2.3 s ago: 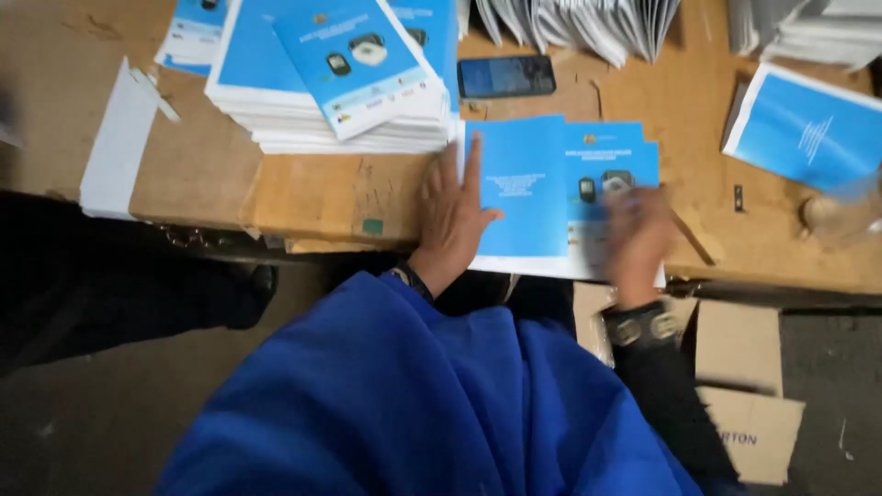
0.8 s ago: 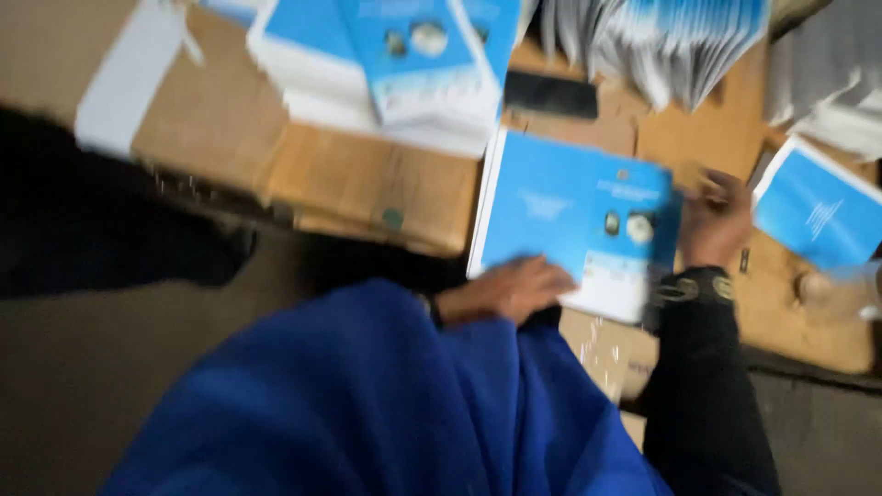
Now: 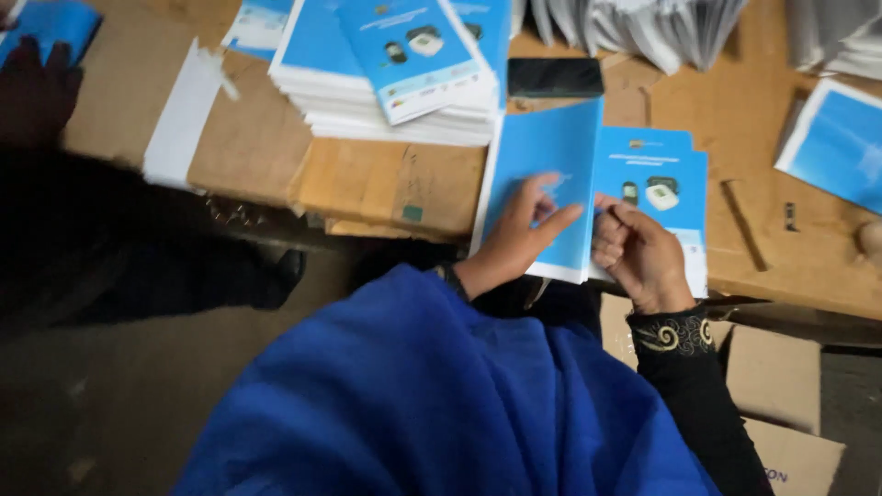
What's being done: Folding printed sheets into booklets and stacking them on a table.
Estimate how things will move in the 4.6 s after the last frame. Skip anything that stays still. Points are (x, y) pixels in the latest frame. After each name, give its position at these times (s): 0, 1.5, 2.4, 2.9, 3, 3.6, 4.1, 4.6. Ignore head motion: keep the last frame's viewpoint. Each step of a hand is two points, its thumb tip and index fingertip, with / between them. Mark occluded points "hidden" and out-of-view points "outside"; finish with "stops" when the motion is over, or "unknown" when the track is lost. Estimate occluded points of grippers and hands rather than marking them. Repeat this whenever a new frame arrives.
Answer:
blue printed booklet: (543, 189) (653, 164) outside hidden hidden hidden hidden hidden
blue printed booklet: (641, 186) (641, 186) (605, 192) (600, 194) (601, 195) (606, 191) (615, 192) (694, 190)
left hand: (575, 211)/(554, 181) (585, 204)/(615, 167) (532, 160)/(545, 135) (554, 255)/(573, 221) (545, 281)/(565, 235) (547, 262)/(561, 234) (544, 263)/(565, 230) (554, 151)/(533, 157)
right hand: (619, 206)/(608, 222) (665, 197)/(711, 193) (757, 10)/(799, 6) (678, 247)/(697, 226) (683, 259)/(703, 235) (699, 260)/(710, 241) (742, 239)/(732, 219) (863, 208)/outside

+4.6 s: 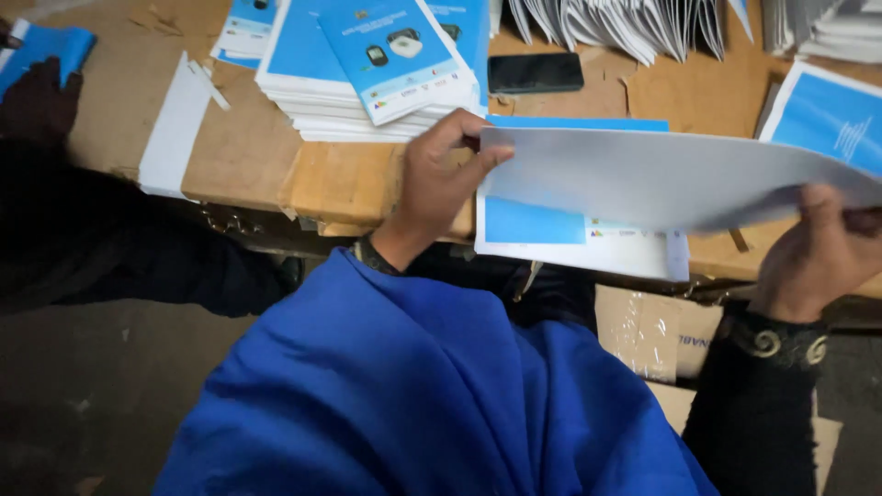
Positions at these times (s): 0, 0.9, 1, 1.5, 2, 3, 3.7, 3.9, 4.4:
blue printed booklet: (661, 176) (553, 162) (560, 186) (609, 227) (621, 229) (577, 250) (540, 201) (536, 203) (552, 195)
left hand: (509, 145)/(490, 153) (513, 170)/(490, 125) (523, 176)/(534, 143) (573, 259)/(579, 211) (578, 257)/(584, 213) (554, 225)/(552, 200) (488, 167)/(496, 154) (487, 170)/(503, 163) (485, 170)/(503, 156)
right hand: (816, 183)/(852, 192) (630, 239)/(594, 202) (613, 225)/(604, 190) (623, 237)/(638, 200) (636, 252)/(643, 226) (604, 241)/(622, 245) (548, 160)/(557, 129) (515, 159)/(531, 123) (595, 226)/(605, 190)

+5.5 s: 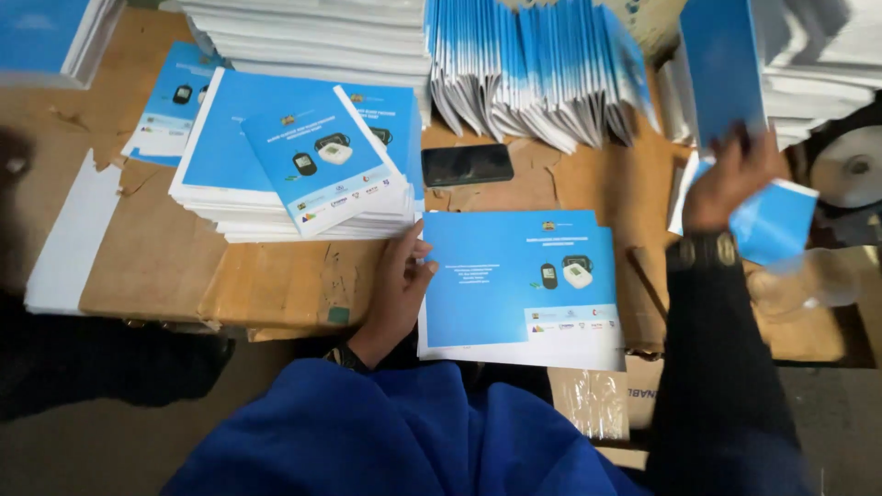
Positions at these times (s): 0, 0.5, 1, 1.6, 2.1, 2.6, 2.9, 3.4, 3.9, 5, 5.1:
blue printed booklet: (722, 72) (641, 98) hidden hidden hidden hidden hidden hidden hidden hidden hidden
blue printed booklet: (515, 282) (508, 279) (499, 306) (508, 312) (474, 321) (475, 326) (473, 325) (483, 319) (544, 381) (640, 363) (606, 340)
left hand: (432, 263)/(423, 223) (430, 277)/(437, 251) (414, 312)/(431, 279) (416, 290)/(431, 260) (485, 312)/(483, 280) (479, 314)/(484, 286) (481, 317)/(485, 288) (478, 311)/(482, 284) (479, 298)/(506, 308) (454, 287)/(442, 256) (456, 276)/(422, 252)
right hand: (739, 127)/(733, 133) (619, 256)/(622, 238) (593, 337)/(601, 317) (599, 339)/(601, 321) (482, 331)/(486, 321) (487, 333)/(490, 332) (483, 335)/(488, 332) (494, 329)/(495, 334) (491, 374)/(503, 327) (599, 328)/(611, 305) (590, 326)/(607, 315)

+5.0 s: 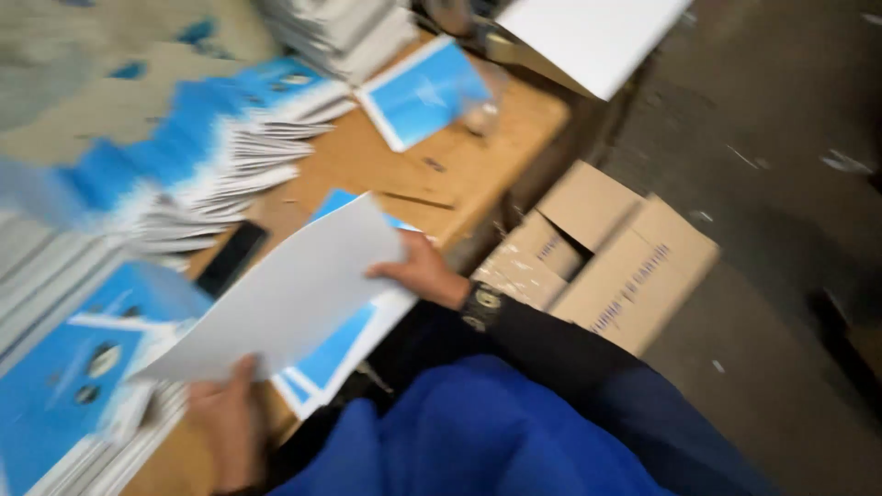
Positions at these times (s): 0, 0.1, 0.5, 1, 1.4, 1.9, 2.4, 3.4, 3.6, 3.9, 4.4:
blue printed booklet: (283, 296) (291, 297) (287, 276) (237, 335) (270, 350) (282, 357) (280, 359) (296, 369) (293, 360) (284, 338) (305, 332)
left hand: (250, 356)/(228, 344) (247, 346)/(215, 357) (273, 347)/(277, 349) (250, 375)/(227, 349) (256, 376)/(264, 348) (268, 421)/(215, 393) (252, 419)/(221, 412) (203, 407)/(200, 401) (215, 405)/(210, 399) (190, 367)/(186, 349) (248, 339)/(248, 334)
right hand: (368, 271)/(368, 247) (372, 273)/(381, 253) (350, 314)/(340, 280) (312, 361)/(248, 362) (286, 368)/(231, 357) (318, 335)/(298, 318) (323, 329)/(303, 324) (312, 305)/(319, 294) (306, 298)/(306, 292) (269, 285)/(254, 260) (285, 306)/(263, 289)

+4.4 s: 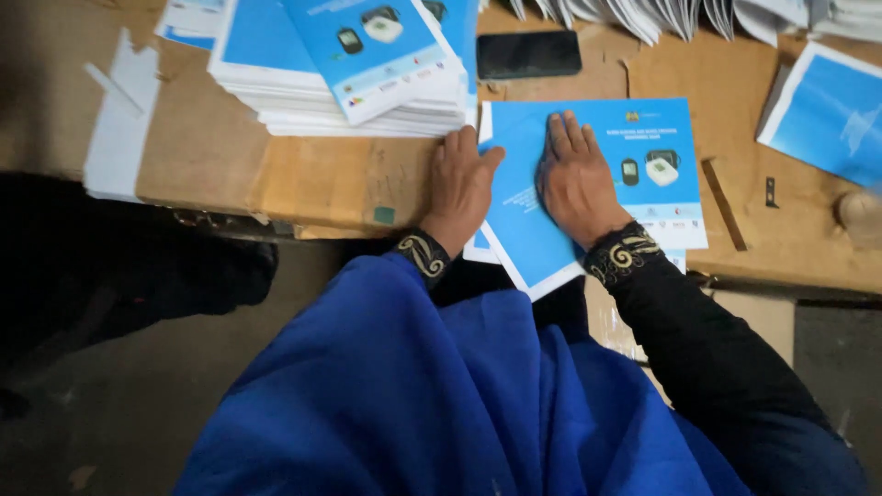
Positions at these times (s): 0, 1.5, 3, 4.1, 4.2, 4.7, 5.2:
wooden creasing stick: (724, 204) (673, 200) (754, 249) stops
blue printed booklet: (535, 204) (538, 206) (579, 163) outside outside outside outside
row of folded blue booklets: (648, 17) (648, 17) (648, 17) (648, 17) outside outside (702, 51)
left hand: (496, 157)/(502, 154) (523, 181)/(502, 145) (494, 130)/(490, 104) (540, 202)/(540, 159) (542, 201)/(543, 161) (546, 199)/(551, 162) (538, 216)/(546, 194)
right hand: (542, 165)/(544, 129) (661, 222)/(668, 191) (657, 225)/(702, 175) (797, 7)/outside (778, 4)/outside (728, 42)/outside (725, 146)/(746, 74)

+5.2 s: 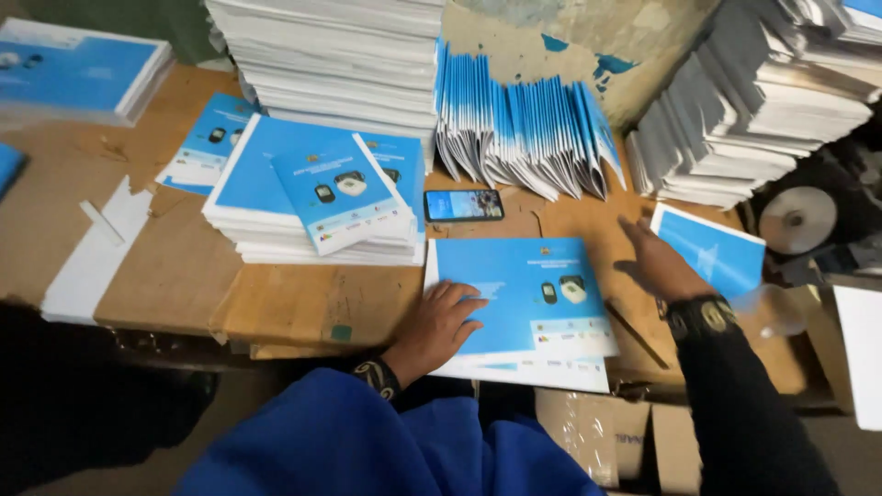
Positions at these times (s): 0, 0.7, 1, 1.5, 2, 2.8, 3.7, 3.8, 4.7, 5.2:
blue printed booklet: (521, 300) (525, 295) (530, 284) (533, 302) (521, 306) (520, 316) (563, 303) (562, 298) (481, 301) (537, 351)
left hand: (480, 322)/(485, 304) (464, 371)/(469, 336) (463, 367)/(467, 334) (457, 360)/(457, 323) (410, 346)/(420, 323) (468, 328)/(484, 327) (462, 298)/(454, 277) (454, 303)/(452, 290) (452, 302)/(450, 271) (493, 392)/(497, 328)
right hand: (615, 268)/(617, 220) (637, 361)/(639, 345) (603, 318)/(621, 299) (609, 342)/(622, 321) (458, 376)/(466, 337) (510, 384)/(519, 338) (596, 336)/(611, 323) (589, 341)/(606, 326) (567, 355)/(549, 330) (567, 372)/(578, 356)

